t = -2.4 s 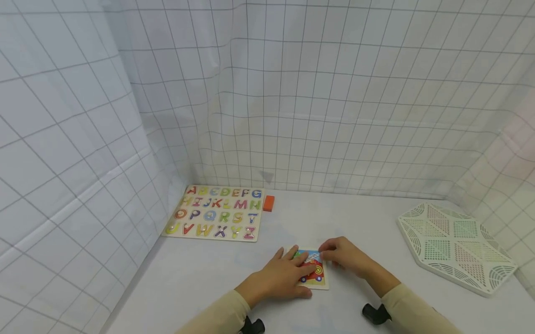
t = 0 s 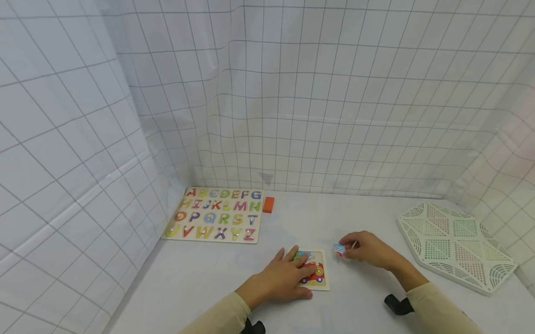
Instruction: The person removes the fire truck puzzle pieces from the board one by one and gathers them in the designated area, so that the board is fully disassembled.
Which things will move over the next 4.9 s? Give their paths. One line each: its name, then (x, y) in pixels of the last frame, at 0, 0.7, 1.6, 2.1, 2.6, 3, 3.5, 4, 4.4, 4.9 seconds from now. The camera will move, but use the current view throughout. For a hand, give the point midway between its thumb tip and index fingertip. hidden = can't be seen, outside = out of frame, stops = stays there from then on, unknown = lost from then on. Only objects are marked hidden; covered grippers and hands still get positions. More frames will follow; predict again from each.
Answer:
blue corner puzzle piece with white ladder and red tab: (339, 250) (379, 258) stops
blue edge puzzle piece with green patch and ladder: (308, 255) (308, 255) (308, 255) (308, 255) (306, 255) (306, 255) (306, 254) (322, 245) (357, 239) (359, 253)
right hand: (332, 249) (371, 258) (312, 254) (303, 258) (303, 257) (305, 258) (304, 256) (321, 247) (355, 242) (357, 255)

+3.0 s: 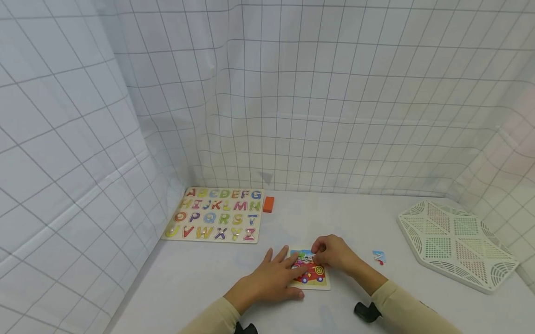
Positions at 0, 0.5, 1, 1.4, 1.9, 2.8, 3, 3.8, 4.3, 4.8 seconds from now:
blue edge puzzle piece with green patch and ladder: (307, 254) (306, 254) (323, 245) (358, 238) (360, 252) stops
right hand: (305, 257) (305, 256) (322, 247) (355, 242) (358, 254) (352, 251) (342, 248) (297, 254) (291, 260) (291, 259)

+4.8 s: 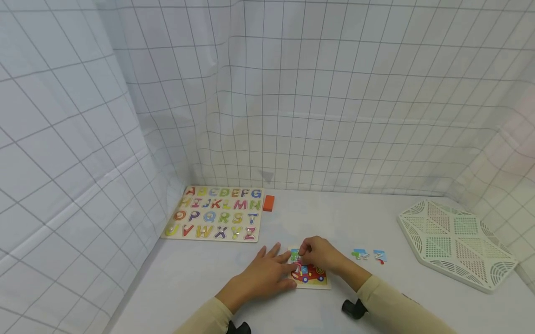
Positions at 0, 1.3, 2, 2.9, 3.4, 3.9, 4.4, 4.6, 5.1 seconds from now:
blue corner puzzle piece with green tree: (296, 254) (335, 242) (338, 253) stops
puzzle piece with fire truck windshield: (297, 267) (297, 267) (297, 267) (297, 267) (298, 266) (303, 261) (336, 253) (341, 262) (352, 268)
right hand: (291, 259) (330, 245) (335, 255) (289, 264) (291, 263) (298, 256) (328, 250) (334, 256) (342, 263)

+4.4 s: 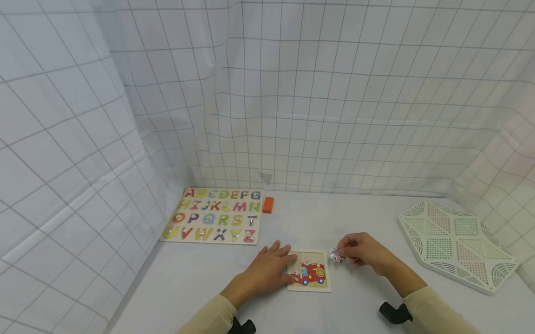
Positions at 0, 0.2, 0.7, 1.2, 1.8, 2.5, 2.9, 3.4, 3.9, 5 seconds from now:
puzzle piece with fire truck windshield: (336, 255) (341, 264) (352, 270) (343, 273) stops
red puzzle piece with blue truck window: (307, 270) (307, 270) (307, 270) (307, 270) (307, 270) (307, 270) (306, 268) (308, 266) (346, 265) (358, 273)
right hand: (328, 251) (334, 258) (342, 265) (334, 267) (320, 252) (297, 263) (298, 262) (302, 257) (338, 256) (349, 264)

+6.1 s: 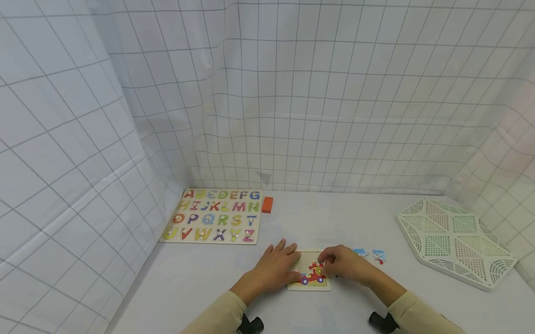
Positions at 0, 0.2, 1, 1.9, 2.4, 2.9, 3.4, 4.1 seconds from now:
red puzzle piece with yellow hose reel: (318, 269) (318, 269) (320, 266) (377, 266) (377, 271) stops
right hand: (311, 267) (311, 267) (312, 259) (369, 260) (368, 264) (366, 262) (342, 252) (311, 271)

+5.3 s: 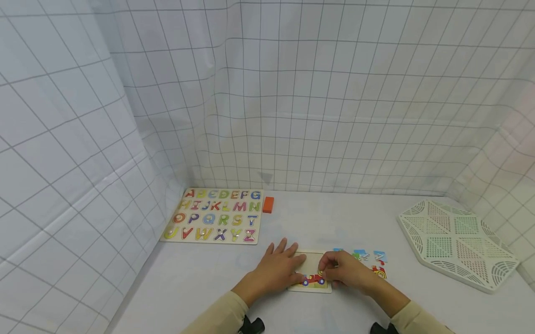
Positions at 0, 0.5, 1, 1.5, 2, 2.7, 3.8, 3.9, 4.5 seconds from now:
yellow corner puzzle piece with truck wheel: (322, 281) (354, 280) (391, 290) stops
right hand: (311, 272) (345, 271) (379, 280) (379, 280) (359, 264) (320, 252) (301, 273) stops

